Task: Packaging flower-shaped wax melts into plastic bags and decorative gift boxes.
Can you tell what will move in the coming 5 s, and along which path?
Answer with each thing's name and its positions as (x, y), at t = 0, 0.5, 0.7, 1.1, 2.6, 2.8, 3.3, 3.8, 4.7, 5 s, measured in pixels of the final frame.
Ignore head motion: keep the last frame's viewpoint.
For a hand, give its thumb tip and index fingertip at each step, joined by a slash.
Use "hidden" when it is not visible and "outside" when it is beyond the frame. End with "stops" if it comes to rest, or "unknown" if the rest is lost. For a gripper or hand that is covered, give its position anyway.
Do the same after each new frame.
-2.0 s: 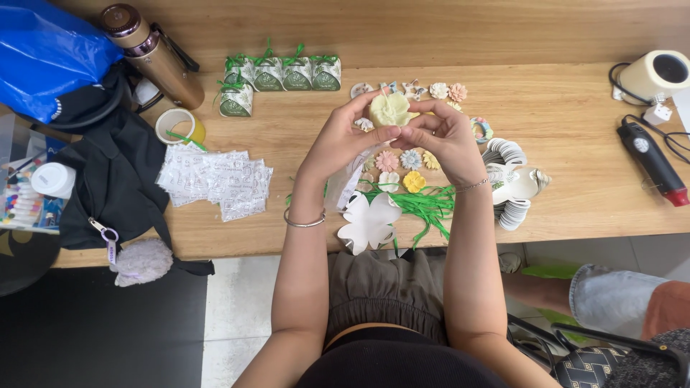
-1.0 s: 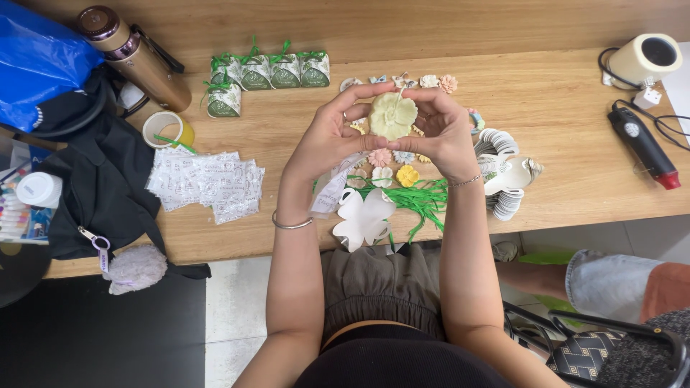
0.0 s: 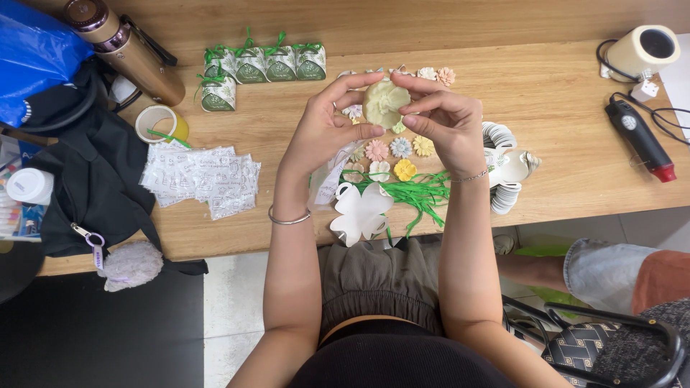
pale green flower candle: (385, 103) (381, 95) (378, 87) (386, 91) (391, 108) (396, 101) (386, 96) (398, 101) (442, 160) (437, 168)
printed clear plastic bag: (330, 177) (330, 174) (331, 170) (339, 174) (330, 181) (338, 182) (343, 181) (353, 183) (318, 215) (314, 209)
left hand: (381, 134)/(379, 77) (378, 119)/(375, 69) (374, 111)/(368, 56) (382, 114)/(380, 61) (383, 118)/(372, 71) (401, 144)/(376, 64) (395, 117)/(380, 72) (406, 120)/(380, 73) (308, 206)/(311, 189) (304, 203)/(288, 179)
right hand: (404, 118)/(405, 109) (403, 114)/(403, 77) (413, 87)/(407, 63) (395, 87)/(396, 69) (400, 98)/(395, 98) (412, 97)/(404, 96) (433, 76)/(395, 82) (423, 92)/(390, 87) (431, 171)/(446, 150) (426, 174)/(442, 156)

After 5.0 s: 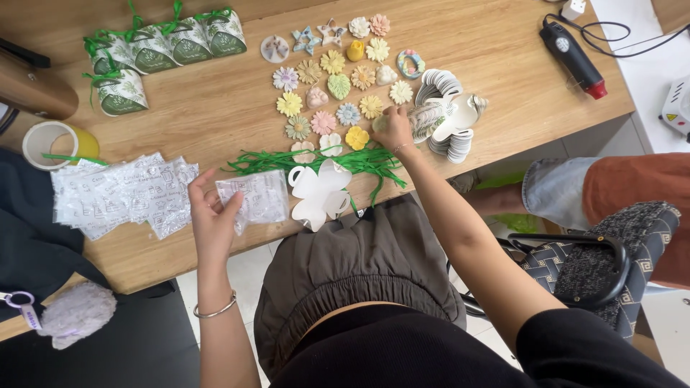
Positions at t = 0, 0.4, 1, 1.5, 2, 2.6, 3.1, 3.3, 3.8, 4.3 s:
printed clear plastic bag: (254, 198) (267, 172) (277, 159) (279, 196) (275, 193) (285, 217) (141, 180) (148, 174) hidden hidden
unfolded white petal-shaped gift box: (319, 192) (319, 192) (319, 192) (319, 192) (319, 192) (319, 192) (319, 192) (319, 192) (314, 185) (418, 86)
left hand: (241, 194)/(216, 172) (262, 185)/(239, 160) (282, 190)/(234, 153) (268, 178)/(239, 148) (252, 182)/(245, 176) (255, 200)/(245, 185) (117, 175)/(122, 161) (139, 181)/(119, 149) (195, 183)/(168, 166) (182, 183)/(175, 180)
right hand: (371, 134)/(384, 112) (360, 130)/(369, 102) (314, 157)/(309, 146) (298, 185)/(288, 133) (298, 196)/(297, 189) (296, 188)/(295, 190) (321, 160)/(315, 167) (330, 165)/(324, 164) (351, 205)/(332, 201) (437, 149)/(421, 134)

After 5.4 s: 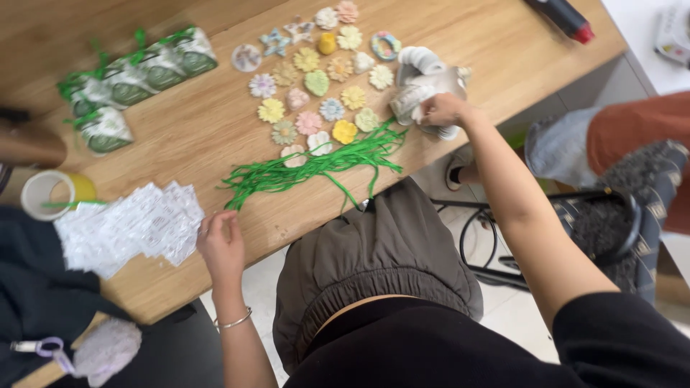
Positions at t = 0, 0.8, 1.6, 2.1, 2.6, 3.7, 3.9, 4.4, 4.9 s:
unfolded white petal-shaped gift box: (433, 91) (426, 103) stops
green and white patterned gift box: (106, 131) (114, 124) (282, 191) (305, 199) (308, 198) (314, 203) (314, 204) (319, 212) (314, 207)
green ribbon: (86, 117) (96, 108) (280, 182) (306, 194) (306, 181) (307, 190) (306, 190) (308, 197) (320, 192)
left hand: (230, 219)/(230, 216) (92, 126)/(63, 102) (265, 194)/(259, 187) (301, 210)/(290, 201) (297, 200)/(292, 201) (306, 200)/(297, 203) (308, 201)/(300, 202) (306, 210)/(298, 214) (300, 207)/(292, 212)
right hand: (423, 124)/(426, 119) (308, 197)/(302, 190) (298, 187)/(284, 172) (313, 187)/(309, 184) (310, 176)/(313, 168) (311, 195)/(315, 188) (310, 203)/(311, 195) (312, 200)/(315, 199) (322, 190)/(320, 185)

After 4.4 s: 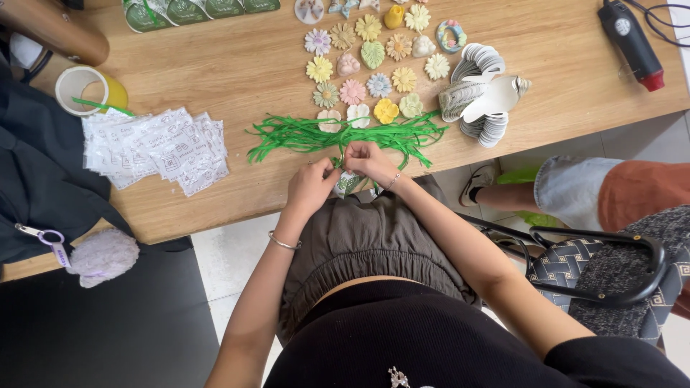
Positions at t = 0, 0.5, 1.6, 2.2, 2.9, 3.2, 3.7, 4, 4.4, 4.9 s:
green and white patterned gift box: (348, 180) (345, 174) (340, 174) (340, 174) (345, 176) (345, 175) (344, 176) (342, 175) (332, 185) (337, 174)
green ribbon: (340, 163) (351, 162) (352, 126) (347, 133) hidden hidden hidden hidden hidden hidden
left hand: (339, 172)/(330, 175) (334, 169)/(324, 171) (305, 133)/(301, 135) (292, 134)/(286, 132) (343, 173)/(338, 173) (344, 174)/(337, 174) (345, 174)/(333, 168) (327, 177)/(322, 180) (325, 189)/(328, 174) (331, 177)/(329, 160)
right hand: (347, 165)/(350, 165) (358, 159)/(357, 153) (398, 126)/(406, 130) (402, 136)/(414, 133) (348, 160)/(352, 159) (345, 159)/(351, 158) (349, 164)/(349, 163) (339, 167)/(339, 149) (337, 178)/(335, 162) (347, 167)/(346, 152)

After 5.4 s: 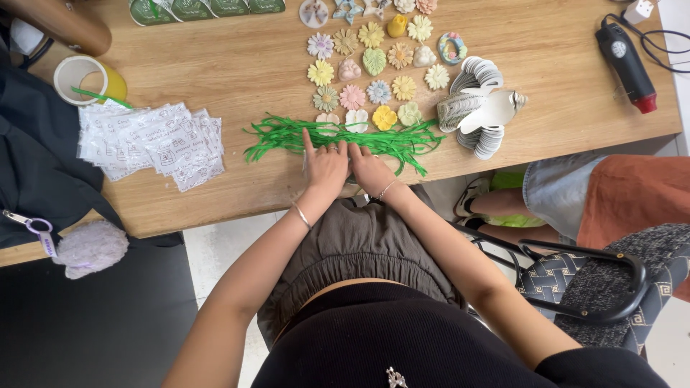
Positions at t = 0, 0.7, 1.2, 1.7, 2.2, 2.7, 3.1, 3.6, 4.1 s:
green and white patterned gift box: (341, 178) (347, 173) (349, 171) (343, 172) (338, 176) (331, 161) stops
printed clear plastic bag: hidden hidden (346, 165) (346, 165) (348, 167) (342, 153) (343, 131) (342, 113) (337, 77)
white rose wax melt: hidden hidden hidden (342, 170) (350, 166) (347, 153) (352, 137) (345, 119) (342, 95)
left hand: (345, 161)/(338, 148) (353, 168)/(340, 146) (350, 168)/(333, 146) (341, 178)/(319, 155) (342, 176)/(333, 167) (329, 144)/(334, 140) (331, 146)/(333, 133) (352, 128)/(348, 110) (331, 91)/(329, 80)
right hand: (355, 165)/(352, 149) (370, 161)/(355, 145) (374, 163)/(356, 146) (378, 158)/(373, 152) (356, 169)/(364, 147) (352, 152)/(348, 140) (372, 130)/(363, 130) (369, 120)/(364, 118) (373, 109)/(370, 104)

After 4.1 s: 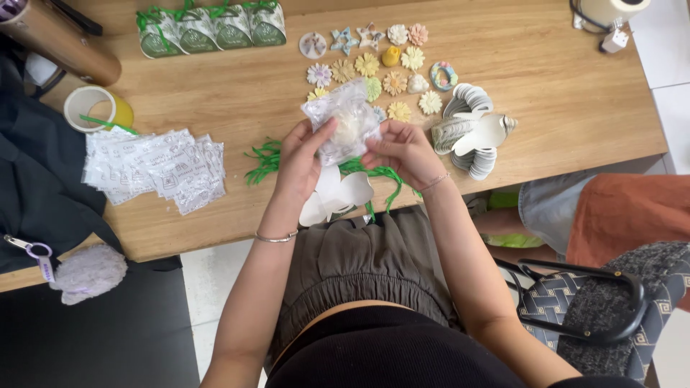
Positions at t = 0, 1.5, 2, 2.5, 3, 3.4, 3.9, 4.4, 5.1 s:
printed clear plastic bag: (342, 122) (368, 175) (330, 117) (332, 92) (350, 76) (360, 82) (360, 92) (310, 127) (340, 179)
white rose wax melt: (344, 129) (364, 182) (343, 139) (345, 123) (360, 118) (366, 120) (371, 122) (376, 126) (358, 135)
left hand: (333, 126)/(331, 115) (365, 177)/(368, 163) (333, 132)/(330, 114) (328, 120)/(328, 110) (338, 112)/(337, 102) (344, 119)/(337, 108) (328, 120)/(330, 115) (277, 134)/(276, 129) (371, 163)/(351, 103)
right hand: (373, 141)/(370, 137) (361, 153)/(362, 144) (358, 158)/(359, 154) (372, 142)/(368, 125) (365, 137)/(370, 110) (367, 140)/(374, 104) (371, 139)/(377, 108) (377, 147)/(382, 113) (382, 132)/(362, 116)

